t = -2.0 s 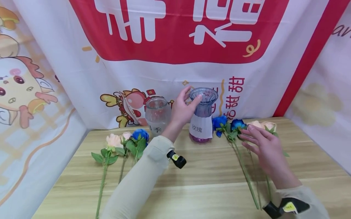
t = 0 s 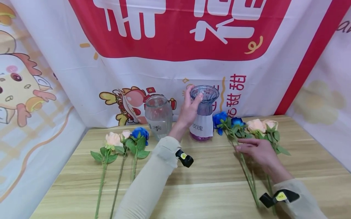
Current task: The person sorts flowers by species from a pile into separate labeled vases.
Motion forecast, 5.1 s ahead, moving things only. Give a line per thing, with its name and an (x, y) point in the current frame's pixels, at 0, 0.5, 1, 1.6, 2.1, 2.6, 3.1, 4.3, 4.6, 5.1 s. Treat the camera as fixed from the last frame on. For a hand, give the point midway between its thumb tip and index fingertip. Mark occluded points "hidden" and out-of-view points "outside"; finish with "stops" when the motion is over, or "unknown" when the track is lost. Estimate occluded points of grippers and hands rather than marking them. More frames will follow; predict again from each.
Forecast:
blue rose: (233, 139) (237, 129) (255, 113) (263, 104) (273, 102) (272, 102) (275, 89) (271, 73) (268, 68) (248, 65)
right hand: (233, 142) (234, 135) (246, 117) (256, 101) (263, 97) (254, 97) (245, 88) (240, 80) (234, 79) (220, 83)

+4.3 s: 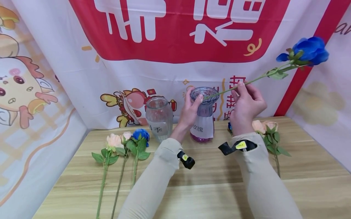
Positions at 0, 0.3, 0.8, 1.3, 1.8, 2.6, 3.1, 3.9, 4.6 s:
blue rose: (270, 74) (267, 70) (246, 67) (243, 70) (238, 77) (226, 85) stops
right hand: (239, 81) (233, 81) (220, 85) (216, 86) (214, 88) (216, 94) (242, 110) (245, 141) (242, 147)

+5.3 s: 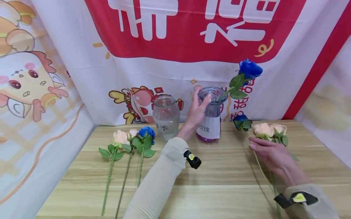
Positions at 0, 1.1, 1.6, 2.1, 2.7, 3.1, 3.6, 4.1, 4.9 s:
blue rose: (249, 140) (281, 111) (294, 106) (301, 102) (292, 87) (277, 80) (250, 78) (247, 77) (235, 88)
right hand: (248, 141) (266, 110) (279, 102) (279, 97) (264, 86) (250, 83) (228, 87) (228, 87) (226, 97)

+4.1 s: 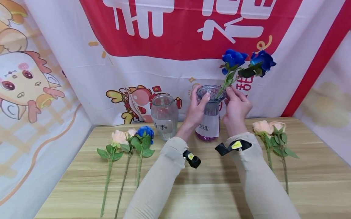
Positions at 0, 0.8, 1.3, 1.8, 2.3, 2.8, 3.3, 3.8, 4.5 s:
blue rose: (245, 74) (234, 86) stops
left hand: (202, 89) (202, 89) (201, 89) (198, 89) (182, 98) (156, 122) (140, 149) (138, 158) (144, 155)
right hand: (226, 85) (224, 95) (217, 115) stops

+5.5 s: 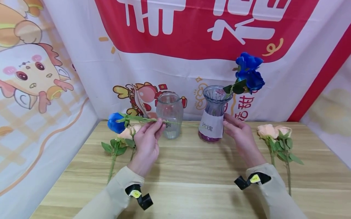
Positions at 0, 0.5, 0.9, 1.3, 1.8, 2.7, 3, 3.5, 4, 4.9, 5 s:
blue rose: (141, 120) (143, 109) (147, 103) (153, 95) (161, 85) (173, 72) (185, 69) (196, 71) (207, 73) (214, 85) (214, 85)
left hand: (157, 119) (154, 104) (159, 98) (166, 91) (177, 83) (187, 75) (196, 79) (205, 82) (215, 86) (171, 89) (166, 91)

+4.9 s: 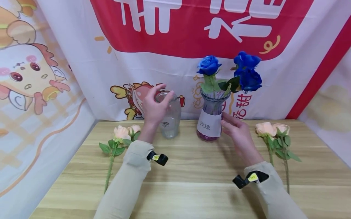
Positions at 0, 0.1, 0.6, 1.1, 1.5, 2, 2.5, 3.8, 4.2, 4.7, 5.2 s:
left hand: (168, 88) (163, 90) (161, 95) stops
right hand: (220, 116) (220, 116) (220, 115) (220, 116) (221, 116) (239, 112) (272, 122) (286, 153) (284, 155) (279, 152) unknown

